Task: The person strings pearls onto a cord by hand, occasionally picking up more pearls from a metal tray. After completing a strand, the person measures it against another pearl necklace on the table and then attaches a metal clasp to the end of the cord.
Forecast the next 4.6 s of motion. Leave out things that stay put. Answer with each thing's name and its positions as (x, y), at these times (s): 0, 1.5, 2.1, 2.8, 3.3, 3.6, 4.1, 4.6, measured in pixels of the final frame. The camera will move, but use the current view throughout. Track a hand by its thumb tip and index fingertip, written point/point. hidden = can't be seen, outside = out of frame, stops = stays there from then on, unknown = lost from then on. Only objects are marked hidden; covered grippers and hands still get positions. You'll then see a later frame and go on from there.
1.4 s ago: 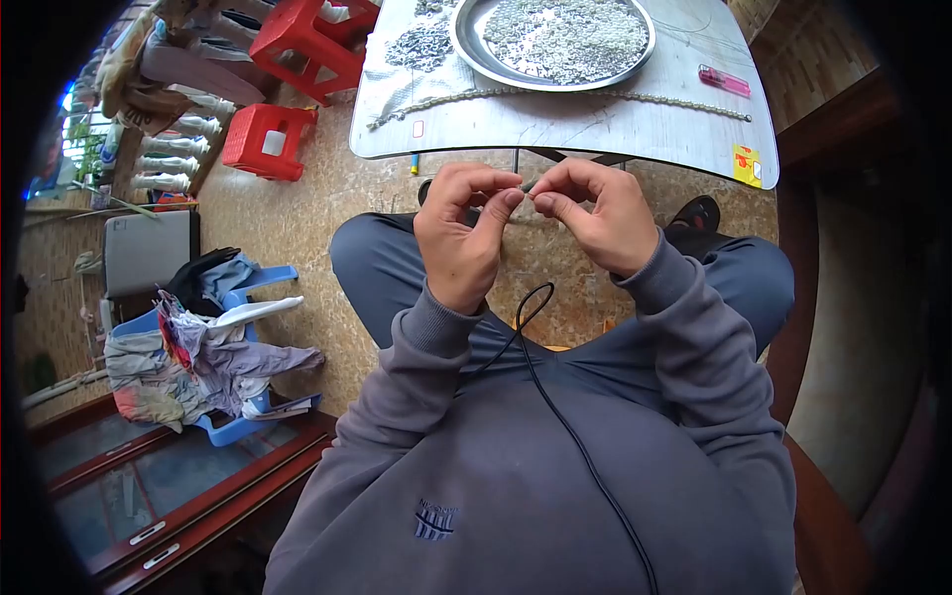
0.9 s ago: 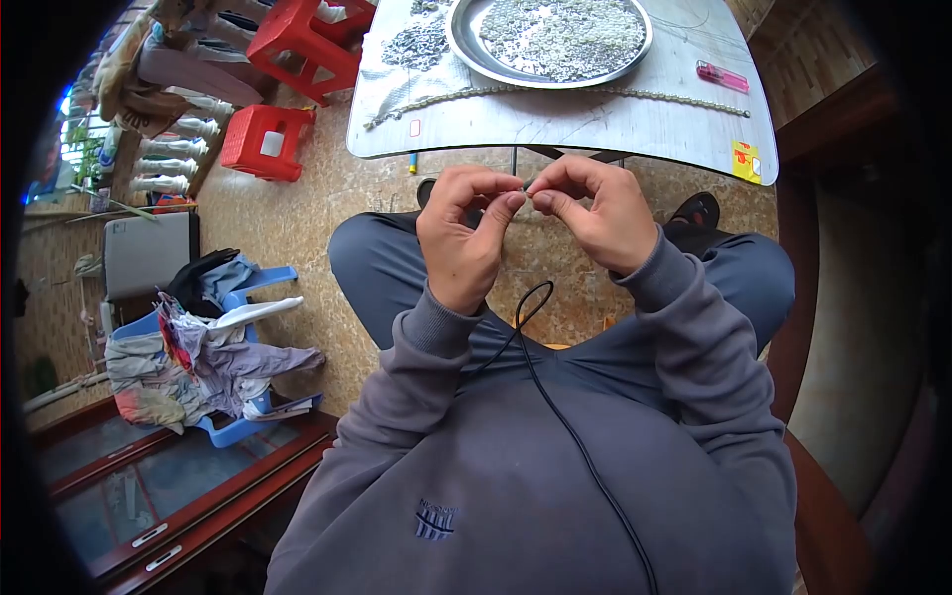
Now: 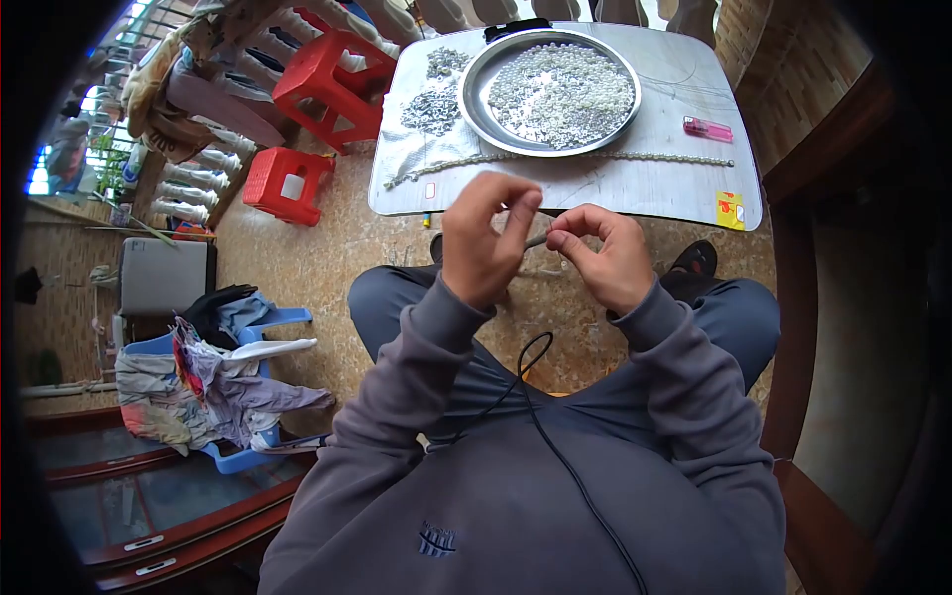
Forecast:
pearl strand on thin cord: (547, 234) (530, 249) (532, 255) (537, 247) (531, 248) (533, 247) (550, 224) (552, 217)
left hand: (540, 211)/(544, 204) (516, 242)/(515, 224) (523, 247)/(524, 231) (530, 250)/(534, 233) (519, 250)/(523, 244) (524, 245)/(524, 240) (503, 162)/(510, 155) (515, 140)/(515, 128)
right hand: (557, 240)/(552, 233) (544, 252)/(541, 251) (545, 258)/(542, 259) (545, 249)/(535, 239) (543, 249)/(534, 240) (544, 249)/(538, 241) (558, 229)/(555, 226) (559, 225)/(558, 221)

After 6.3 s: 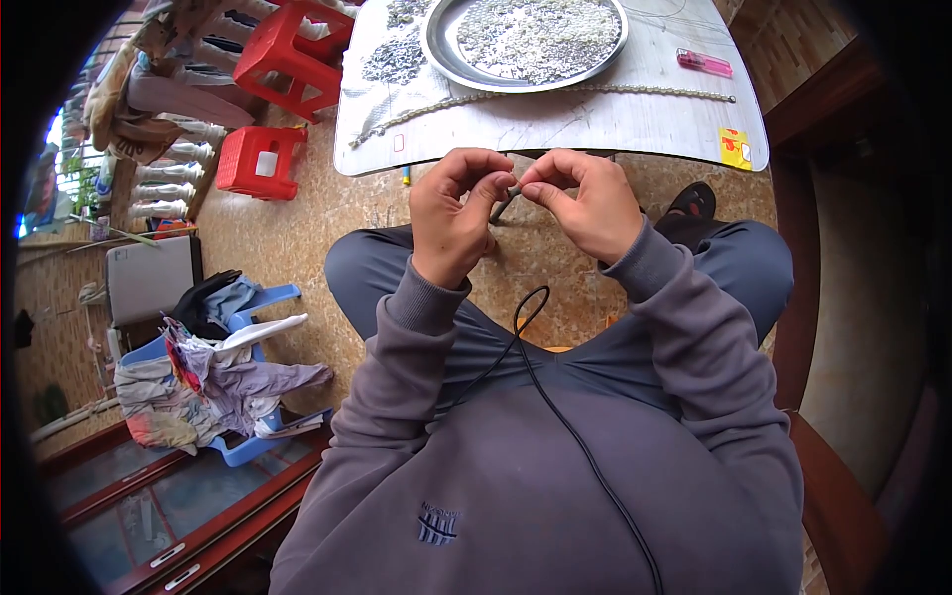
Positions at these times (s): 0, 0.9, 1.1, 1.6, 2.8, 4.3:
pearl strand on thin cord: (519, 187) (528, 175) (532, 171) (535, 165) (520, 187) (530, 167)
left hand: (507, 179)/(505, 164) (521, 168)/(521, 165) (472, 72)/(473, 68) (471, 54)/(470, 57) (506, 179)/(502, 160) (464, 110)/(480, 88)
right hand: (536, 191)/(530, 188) (539, 177)/(537, 172) (545, 178)/(543, 173) (550, 172)/(547, 168) (537, 190)/(532, 187) (546, 168)/(544, 164)

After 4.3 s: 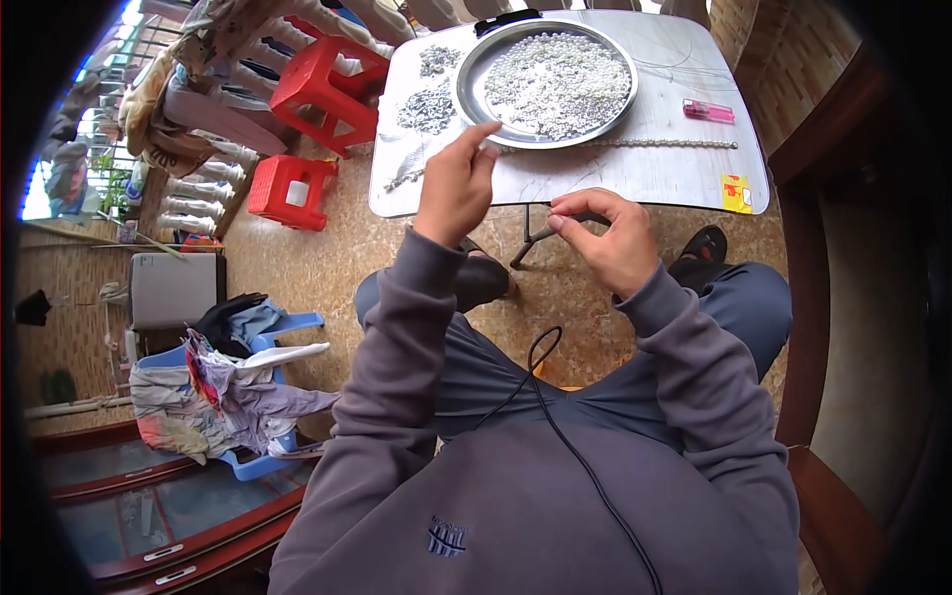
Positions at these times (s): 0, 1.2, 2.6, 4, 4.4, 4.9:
left hand: (491, 162)/(506, 142) (485, 123)/(491, 122) (531, 229)/(530, 216) (537, 233)/(535, 217) (539, 232)/(536, 219) (541, 225)/(539, 222)

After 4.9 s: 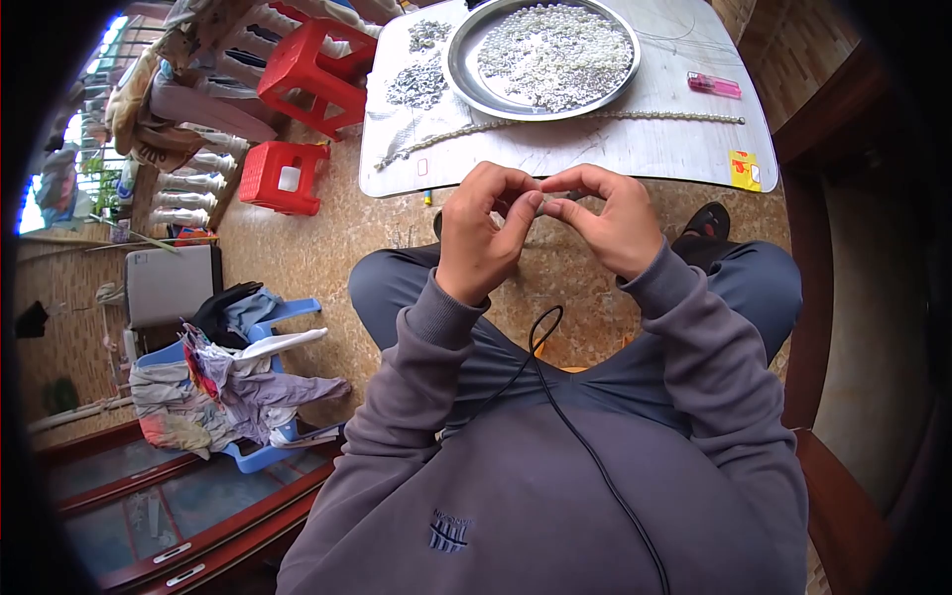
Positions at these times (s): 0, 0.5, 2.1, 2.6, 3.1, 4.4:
pearl strand on thin cord: (541, 202) (551, 183) (537, 205) (539, 204) (540, 204) (534, 233)
left hand: (537, 200)/(535, 196) (493, 87)/(498, 78) (525, 199)/(520, 180) (523, 198)/(519, 182) (537, 207)/(534, 191) (464, 221)/(463, 218)

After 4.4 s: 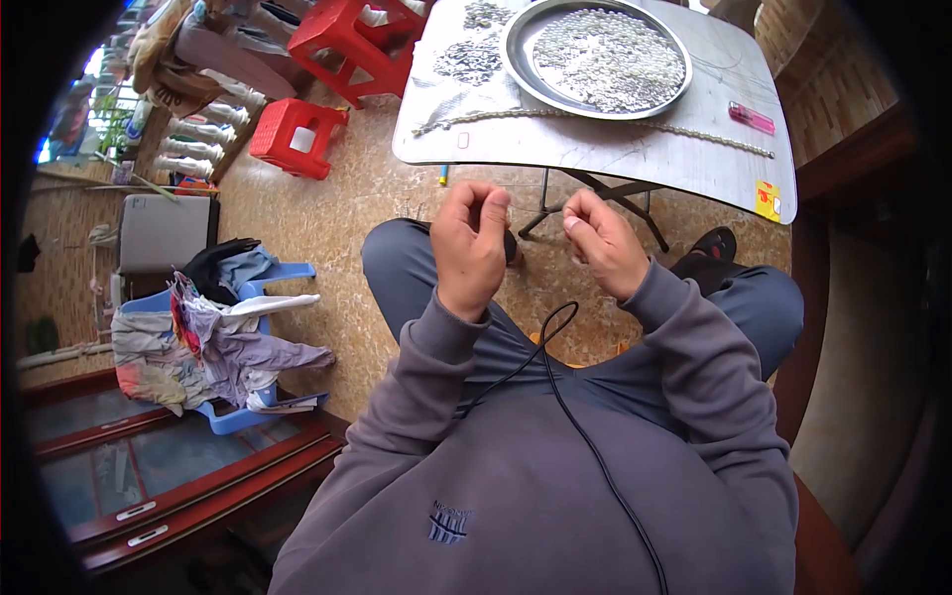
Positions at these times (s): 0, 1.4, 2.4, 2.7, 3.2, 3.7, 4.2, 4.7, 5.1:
pearl strand on thin cord: (565, 222) (538, 243) (544, 243) (542, 246) (542, 248) (524, 226) (484, 162) (586, 172) (608, 151)
left hand: (502, 199)/(502, 195) (526, 249)/(525, 248) (540, 255)/(543, 246) (530, 251)/(533, 249) (536, 259)/(533, 257) (474, 206)/(473, 203) (290, 143)/(295, 139) (444, 160)/(444, 156) (443, 144)/(444, 142)
right hand: (566, 230)/(564, 232) (547, 244)/(543, 251) (549, 247)/(546, 254) (547, 246)/(544, 254) (547, 244)/(546, 257) (546, 270)/(546, 279) (638, 230)/(625, 231) (748, 176)/(744, 172) (766, 179)/(763, 169)

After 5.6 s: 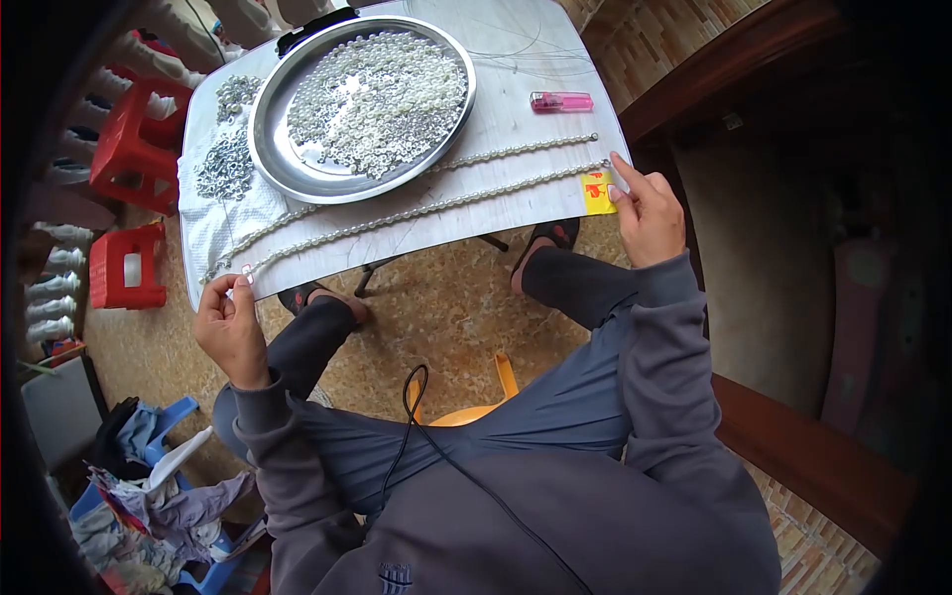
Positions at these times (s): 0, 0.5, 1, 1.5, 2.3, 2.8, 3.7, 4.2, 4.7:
pearl strand on thin cord: (424, 210) (436, 197) (435, 188) (442, 185) (392, 204) (397, 211) (390, 217) (406, 212) (412, 216)
left hand: (242, 279)/(245, 279) (242, 270)/(243, 273) (243, 268)/(242, 270) (260, 254)/(258, 256) (235, 268)/(233, 256) (235, 264)/(237, 255) (225, 266)/(225, 261) (240, 279)/(231, 278) (235, 275)/(233, 282)
right hand: (625, 191)/(617, 159) (615, 188)/(606, 154) (609, 180)/(603, 148) (625, 170)/(621, 133) (596, 157)/(595, 139) (604, 154)/(604, 147) (592, 154)/(590, 149) (606, 161)/(602, 152) (600, 153)/(596, 146)

